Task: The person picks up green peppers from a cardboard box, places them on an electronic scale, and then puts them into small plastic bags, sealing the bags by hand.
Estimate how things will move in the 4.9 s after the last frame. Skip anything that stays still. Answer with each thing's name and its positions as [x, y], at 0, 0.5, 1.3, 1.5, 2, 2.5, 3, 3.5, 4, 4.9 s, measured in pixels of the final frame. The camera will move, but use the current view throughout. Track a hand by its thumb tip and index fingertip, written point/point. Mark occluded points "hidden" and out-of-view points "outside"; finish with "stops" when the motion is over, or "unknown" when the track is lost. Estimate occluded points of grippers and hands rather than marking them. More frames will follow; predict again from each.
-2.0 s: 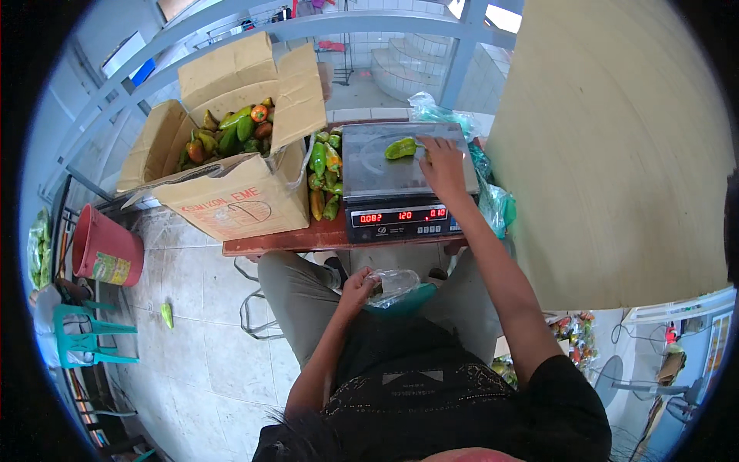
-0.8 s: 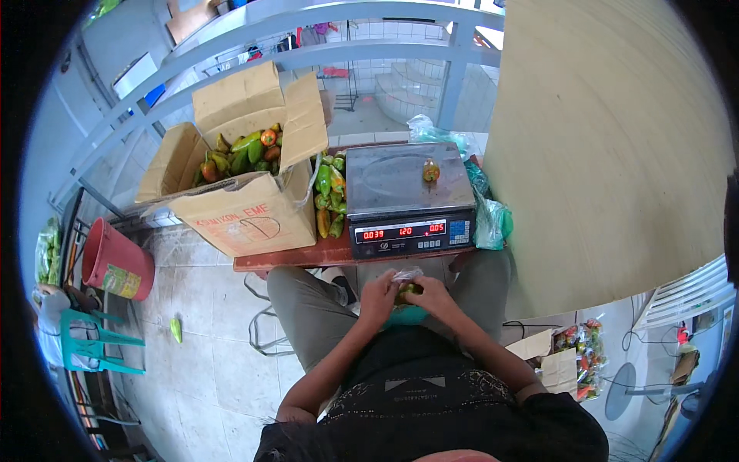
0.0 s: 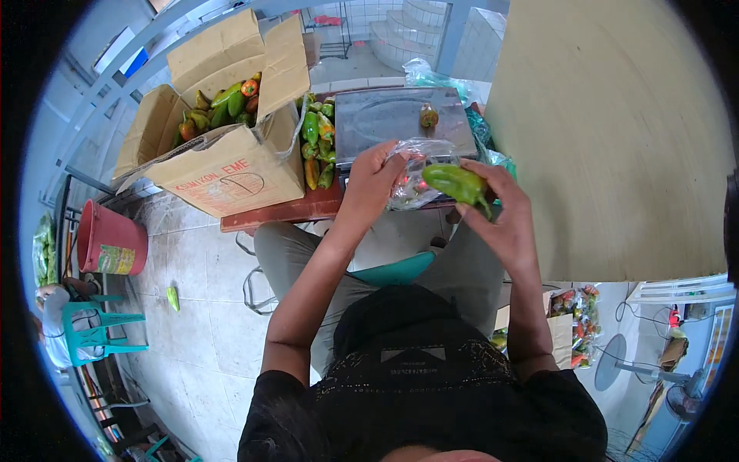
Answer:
long green pepper: [455, 182] [416, 217] [434, 221] [466, 189] [410, 216] [375, 232] [379, 225] [383, 217] [388, 208] hidden
small orange-green pepper: [428, 118] [428, 118] [428, 118] [428, 118] [428, 118] [428, 118] [428, 118] [427, 120] [432, 151] [387, 215]
small clear plastic bag: [416, 173] [399, 184] [399, 196] [404, 198] [412, 199] [413, 204] [389, 228] [396, 238] [390, 202] [402, 217]
left hand: [407, 150]/[420, 158] [397, 161]/[409, 164] [385, 170]/[397, 175] [391, 173]/[403, 175] [408, 189]/[419, 185] [415, 200]/[422, 196] [377, 218]/[384, 218] [386, 217]/[396, 223] [368, 174]/[374, 177] [422, 220]/[424, 205]
right hand: [466, 208]/[470, 164] [427, 231]/[424, 193] [448, 244]/[443, 208] [469, 216]/[481, 179] [406, 230]/[407, 196] [403, 231]/[397, 214] [398, 249]/[390, 238] [425, 127]/[428, 107] [449, 169]/[428, 146] [417, 229]/[412, 215]

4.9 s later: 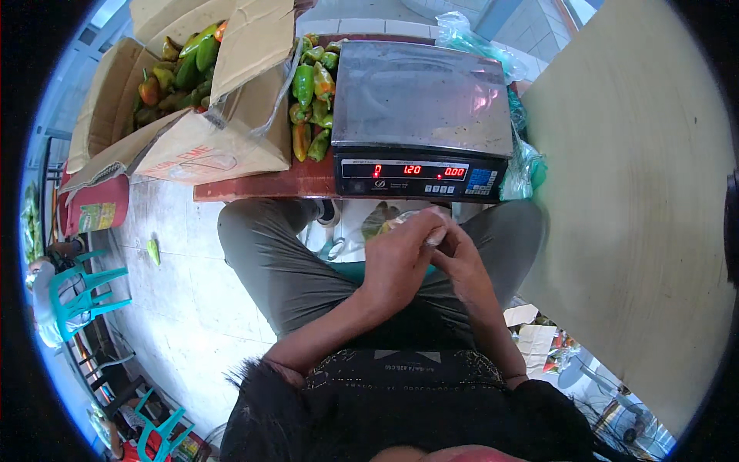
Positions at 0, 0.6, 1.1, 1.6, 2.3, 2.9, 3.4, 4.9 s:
small clear plastic bag: [406, 228] [429, 235] [406, 223] [470, 183] [453, 119] [453, 130] [486, 109] [452, 164]
left hand: [431, 238]/[437, 222] [472, 265]/[482, 251] [367, 194]/[373, 189] [445, 113]/[447, 117] [441, 154]/[428, 129] [457, 156]/[453, 146] [461, 107]/[465, 85] [455, 144]/[457, 151]
right hand: [422, 246]/[418, 220] [423, 258]/[426, 231] [441, 262]/[442, 243] [529, 167]/[534, 152] [497, 109]/[504, 87] [498, 129]/[502, 104] [404, 182]/[396, 111] [457, 120]/[447, 100]

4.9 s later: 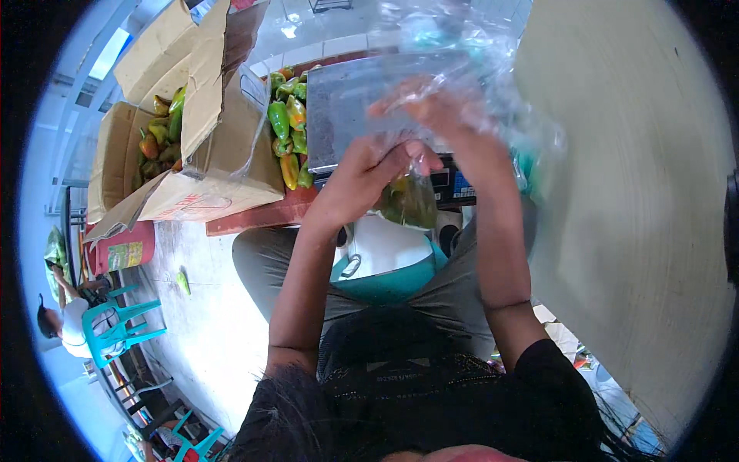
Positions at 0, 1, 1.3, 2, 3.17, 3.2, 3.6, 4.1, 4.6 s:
small clear plastic bag: [416, 173] [400, 158] [356, 185] [353, 200] [377, 186] [376, 187] [391, 158] [353, 195] [363, 174]
left hand: [416, 152]/[425, 158] [380, 161]/[383, 173] [353, 185]/[355, 186] [339, 192]/[344, 179] [327, 171]/[325, 165] [328, 171]/[326, 165] [331, 163]/[331, 157] [339, 178]/[339, 169] [340, 171]/[342, 163]
right hand: [406, 128]/[397, 110] [443, 107]/[445, 84] [396, 163]/[387, 116] [443, 209]/[448, 200] [456, 159]/[457, 133] [446, 169]/[445, 143] [516, 136]/[531, 125] [415, 194]/[370, 137] [449, 198]/[453, 187]

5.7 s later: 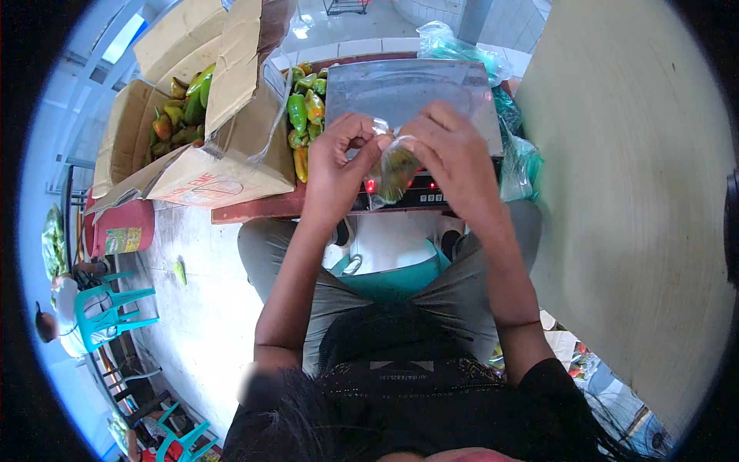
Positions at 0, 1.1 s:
right hand: [418, 139]/[426, 133] [437, 142]/[442, 130]

